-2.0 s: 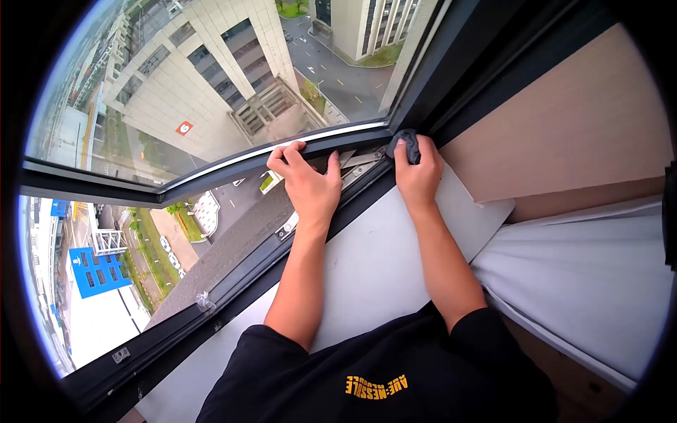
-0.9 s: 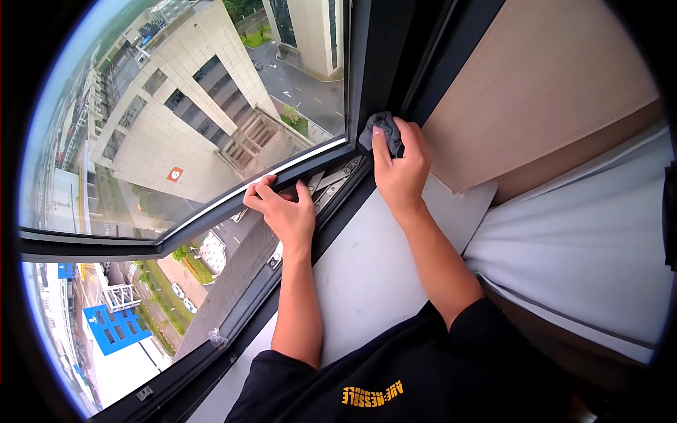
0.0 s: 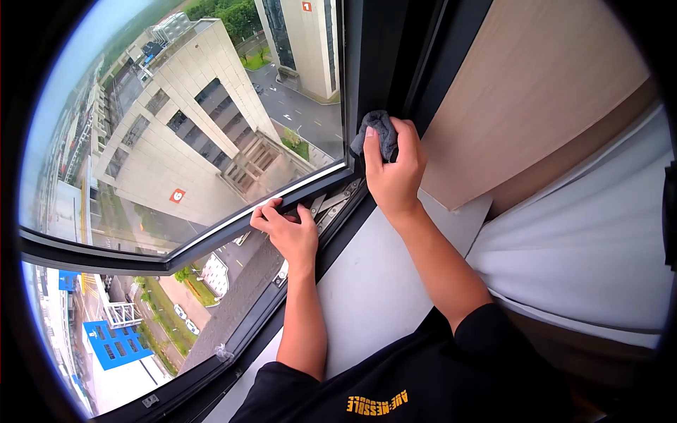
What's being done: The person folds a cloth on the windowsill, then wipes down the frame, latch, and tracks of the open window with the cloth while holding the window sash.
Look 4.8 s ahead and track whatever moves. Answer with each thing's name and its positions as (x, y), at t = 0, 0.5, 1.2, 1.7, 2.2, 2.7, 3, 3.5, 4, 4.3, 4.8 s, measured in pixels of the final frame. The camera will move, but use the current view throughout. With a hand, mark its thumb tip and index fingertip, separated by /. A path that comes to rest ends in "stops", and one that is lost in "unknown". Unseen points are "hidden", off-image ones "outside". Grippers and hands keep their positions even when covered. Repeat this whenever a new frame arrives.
dark gray cloth: (376, 134) (376, 134) (373, 150) (364, 148) (363, 143) (367, 122) (361, 156) (352, 142) (355, 106) (346, 173) (348, 152)
right hand: (368, 134)/(383, 125) (368, 131)/(382, 124) (366, 147)/(378, 138) (350, 146)/(367, 144) (349, 145)/(361, 150) (348, 125)/(367, 130) (351, 145)/(371, 140) (341, 136)/(368, 149) (342, 100)/(371, 110) (342, 166)/(360, 169) (345, 144)/(364, 149)

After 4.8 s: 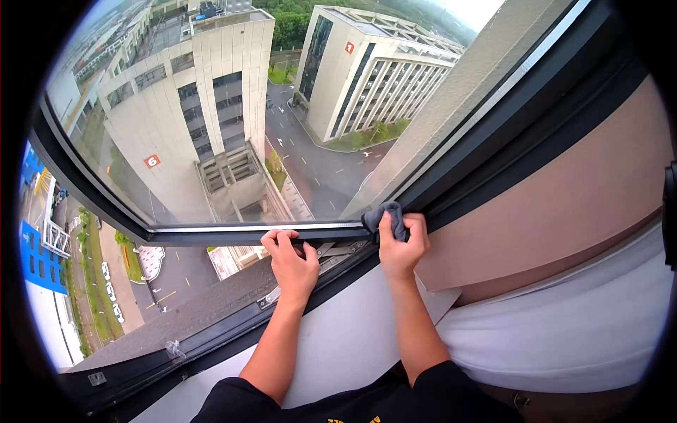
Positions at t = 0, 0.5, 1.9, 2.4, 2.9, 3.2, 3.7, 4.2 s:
dark gray cloth: (386, 220) (375, 266) (359, 280) (370, 270) (365, 270) (365, 269) (448, 221) (429, 211)
left hand: (304, 244)/(295, 236) (307, 244)/(297, 238) (299, 243)/(294, 238) (303, 229)/(293, 239) (300, 229)/(291, 238) stops
right hand: (386, 213)/(401, 223) (375, 262)/(385, 266) (357, 286)/(365, 274) (368, 270)/(376, 263) (361, 269)/(371, 264) (362, 268)/(371, 263) (452, 215)/(448, 215) (434, 201)/(434, 212)

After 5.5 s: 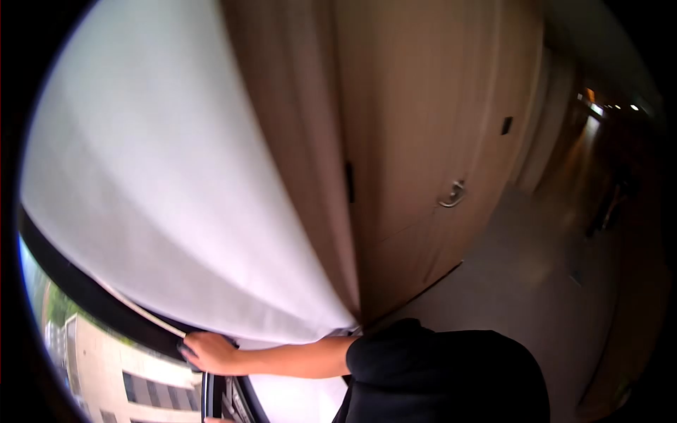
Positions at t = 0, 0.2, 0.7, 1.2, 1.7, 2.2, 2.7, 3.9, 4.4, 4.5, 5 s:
dark gray cloth: (186, 352) (170, 349) (161, 337) (148, 336) (132, 323) (130, 327) (171, 344) (182, 325) (114, 271) (143, 297) (60, 198)
right hand: (184, 351)/(192, 348) (166, 344)/(173, 341) (156, 332)/(160, 326) (142, 331)/(143, 325) (126, 321)/(128, 314) (120, 319)/(124, 313) (164, 339)/(167, 334) (190, 329)/(181, 326) (117, 271)/(108, 268) (146, 296)/(139, 295) (60, 197)/(58, 195)

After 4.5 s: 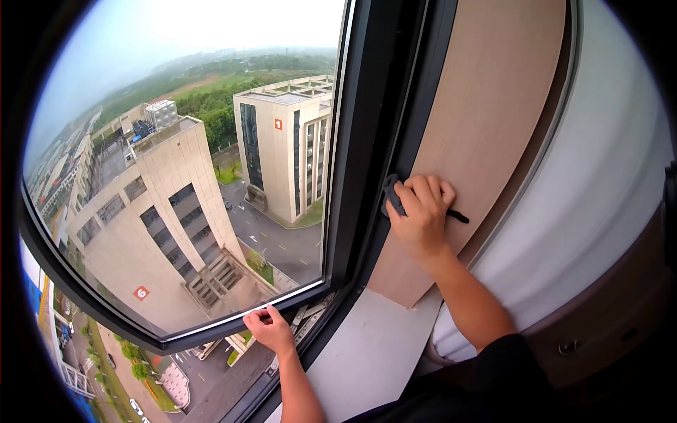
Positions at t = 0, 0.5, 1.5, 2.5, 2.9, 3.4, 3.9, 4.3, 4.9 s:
dark gray cloth: (392, 195) (432, 62) (439, 17) (429, 65) (424, 87) (435, 2) (402, 151) (378, 234) (363, 277)
right hand: (392, 196)/(395, 191) (430, 61)/(434, 57) (453, 28)/(443, 31) unknown

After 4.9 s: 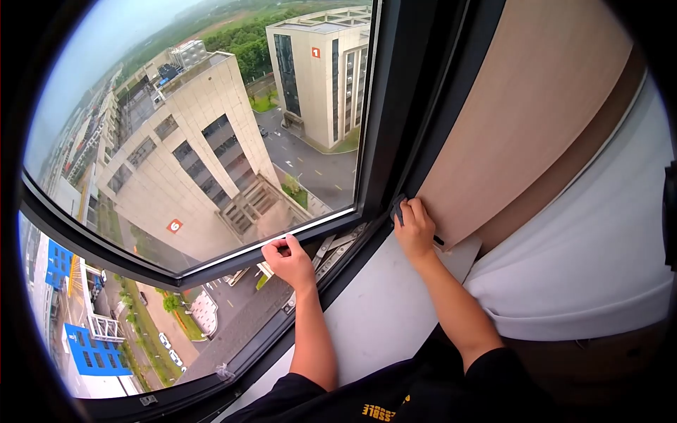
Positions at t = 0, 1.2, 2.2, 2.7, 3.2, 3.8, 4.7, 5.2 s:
dark gray cloth: (399, 209) (399, 181) (414, 169) (400, 158) (391, 179) (341, 270) (371, 228) (375, 226)
right hand: (398, 213)/(401, 202) (397, 182)/(403, 180) (410, 162)/(423, 159) (394, 158)/(407, 150) (389, 178)/(397, 170) (341, 260)/(345, 251) (372, 220)/(378, 220) (373, 221)/(379, 217)

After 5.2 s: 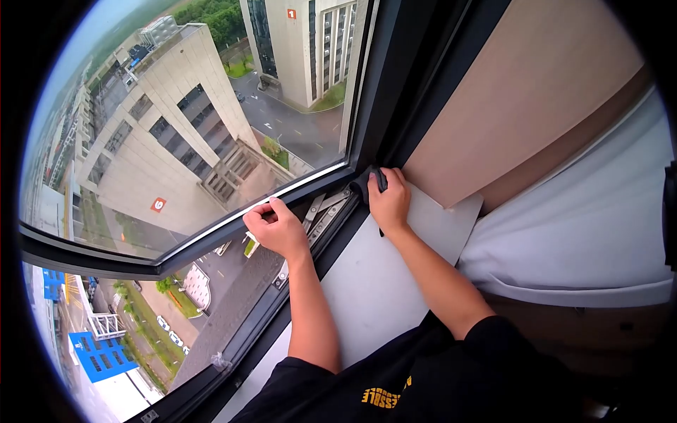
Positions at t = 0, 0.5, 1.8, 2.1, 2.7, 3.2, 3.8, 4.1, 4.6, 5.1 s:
dark gray cloth: (370, 182) (356, 190) (358, 188) (337, 200) (338, 199) (332, 202) (339, 199) (343, 197) (372, 177) (418, 135)
right hand: (368, 176)/(374, 172) (359, 184)/(364, 177) (362, 176)/(369, 174) (339, 191)/(347, 193) (337, 191)/(346, 195) (333, 191)/(340, 193) (338, 189)/(343, 188) (339, 187)/(345, 184) (372, 166)/(380, 164) (417, 135)/(429, 123)

